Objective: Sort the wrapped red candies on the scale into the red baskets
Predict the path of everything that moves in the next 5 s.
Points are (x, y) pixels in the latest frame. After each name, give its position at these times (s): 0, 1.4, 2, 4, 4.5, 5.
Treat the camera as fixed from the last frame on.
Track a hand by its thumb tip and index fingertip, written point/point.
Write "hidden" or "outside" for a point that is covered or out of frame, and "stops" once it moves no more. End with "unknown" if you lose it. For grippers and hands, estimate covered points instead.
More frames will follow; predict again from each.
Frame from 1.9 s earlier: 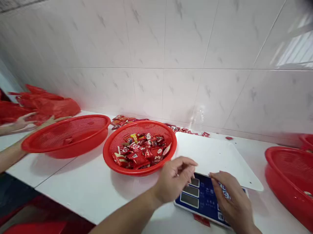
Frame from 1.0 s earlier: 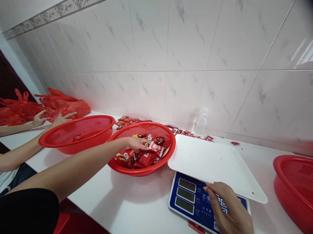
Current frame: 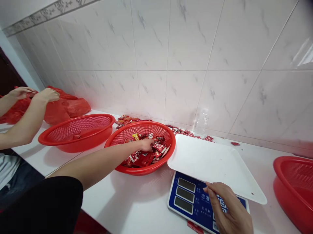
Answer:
red and white candy packet: hidden (161, 131) (197, 156) (193, 161) stops
handful of red and white wrapped candies: hidden hidden hidden hidden (143, 144) (153, 128)
right hand: (209, 195)/(206, 187) (210, 193)/(206, 185) (214, 189)/(210, 181) (211, 192)/(207, 185) stops

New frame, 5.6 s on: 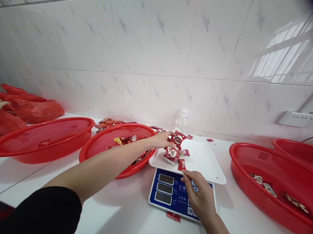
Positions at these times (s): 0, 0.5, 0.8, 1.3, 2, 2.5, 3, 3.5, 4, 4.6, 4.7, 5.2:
handful of red and white wrapped candies: (176, 141) (181, 155) (183, 157) (186, 160) (189, 161) (189, 158) (188, 155) (191, 157) (185, 156) (186, 153) (186, 153) (183, 153)
left hand: (176, 147)/(178, 139) (180, 149)/(180, 147) (185, 154)/(184, 147) (196, 163)/(192, 146) (197, 165)/(194, 151) unknown

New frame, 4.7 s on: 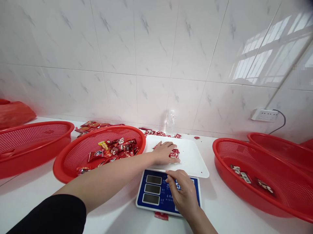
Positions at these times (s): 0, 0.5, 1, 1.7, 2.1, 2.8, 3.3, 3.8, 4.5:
handful of red and white wrapped candies: (174, 153) (170, 154) (165, 153) (159, 150) (158, 149) (157, 148) (163, 143) (113, 177) (107, 182)
left hand: (181, 162)/(178, 147) (169, 150)/(169, 141) (149, 187)/(152, 183) (151, 193)/(153, 194) (152, 195)/(155, 196) (151, 197)/(154, 199) (151, 201)/(157, 197) (135, 192)/(153, 170) (126, 169)/(135, 169)
right hand: (171, 179)/(166, 173) (171, 180)/(166, 174) (168, 181)/(163, 176) (160, 157)/(160, 151) (158, 153)/(163, 145) (157, 147)/(161, 144) (165, 135)/(170, 134) (135, 174)/(139, 158) (121, 209)/(128, 173)

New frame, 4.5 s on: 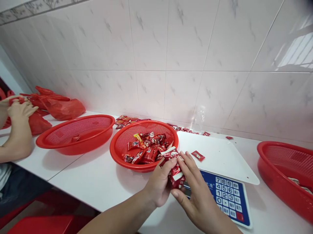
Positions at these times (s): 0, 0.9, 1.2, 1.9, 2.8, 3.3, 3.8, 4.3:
handful of red and white wrapped candies: (173, 166) (105, 143) (85, 136) stops
large red candy packet: hidden hidden hidden hidden (159, 146) (189, 141) (198, 146) (198, 146)
right hand: (174, 191)/(179, 161) (201, 184)/(201, 171) (203, 184)/(202, 172) (206, 187)/(203, 176) (202, 187)/(197, 182) (201, 186)/(196, 181) (200, 187)/(195, 182) (199, 188)/(194, 182)

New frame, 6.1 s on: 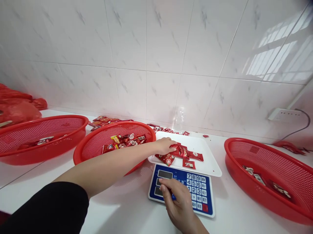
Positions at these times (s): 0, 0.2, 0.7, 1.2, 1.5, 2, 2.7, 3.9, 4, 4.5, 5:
large red candy packet: (180, 151) (181, 152) (181, 151) (181, 151) (181, 151) (181, 151) (181, 151) (181, 151) (181, 151) (169, 146) (171, 144)
handful of red patterned candy packets: (169, 155) (169, 155) (169, 153) (169, 153) (169, 153) (169, 153) (169, 153) (169, 153) (169, 153) (167, 149) (172, 145)
left hand: (176, 150)/(178, 144) (177, 149)/(177, 143) (171, 140)/(175, 136) (155, 176)/(160, 172) (155, 174)/(160, 170) (155, 173)/(160, 170) (156, 174)/(161, 172) (157, 176)/(162, 175) stops
right hand: (164, 189)/(159, 183) (164, 189)/(158, 183) (165, 187)/(159, 182) (162, 187)/(157, 181) (164, 182)/(159, 177) (165, 181)/(161, 176) (186, 160)/(186, 149) (225, 154)/(226, 147) (199, 153)/(200, 143) (163, 151)/(165, 141) (172, 148)/(171, 145)

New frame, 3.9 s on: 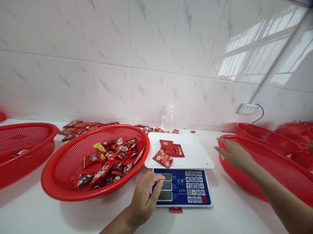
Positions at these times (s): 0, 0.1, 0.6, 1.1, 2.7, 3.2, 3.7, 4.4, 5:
large red candy packet: (176, 151) (176, 151) (164, 148) (165, 145) hidden hidden hidden hidden hidden
handful of red patterned candy packets: (164, 155) (164, 155) (162, 151) (167, 146) (255, 173) hidden hidden hidden hidden
small bunch of red wrapped candies: hidden hidden hidden hidden hidden hidden hidden (129, 151) (154, 139)
left hand: (160, 184)/(165, 181) (160, 183)/(165, 181) (160, 182)/(165, 181) (160, 183)/(165, 181) (163, 185)/(168, 183) (122, 146)/(125, 144) unknown
right hand: (216, 148)/(216, 141) (195, 151)/(194, 141) (159, 154)/(160, 143) (169, 150)/(167, 146) (217, 156)/(215, 147) (181, 176)/(178, 170) (185, 177)/(182, 172) stops

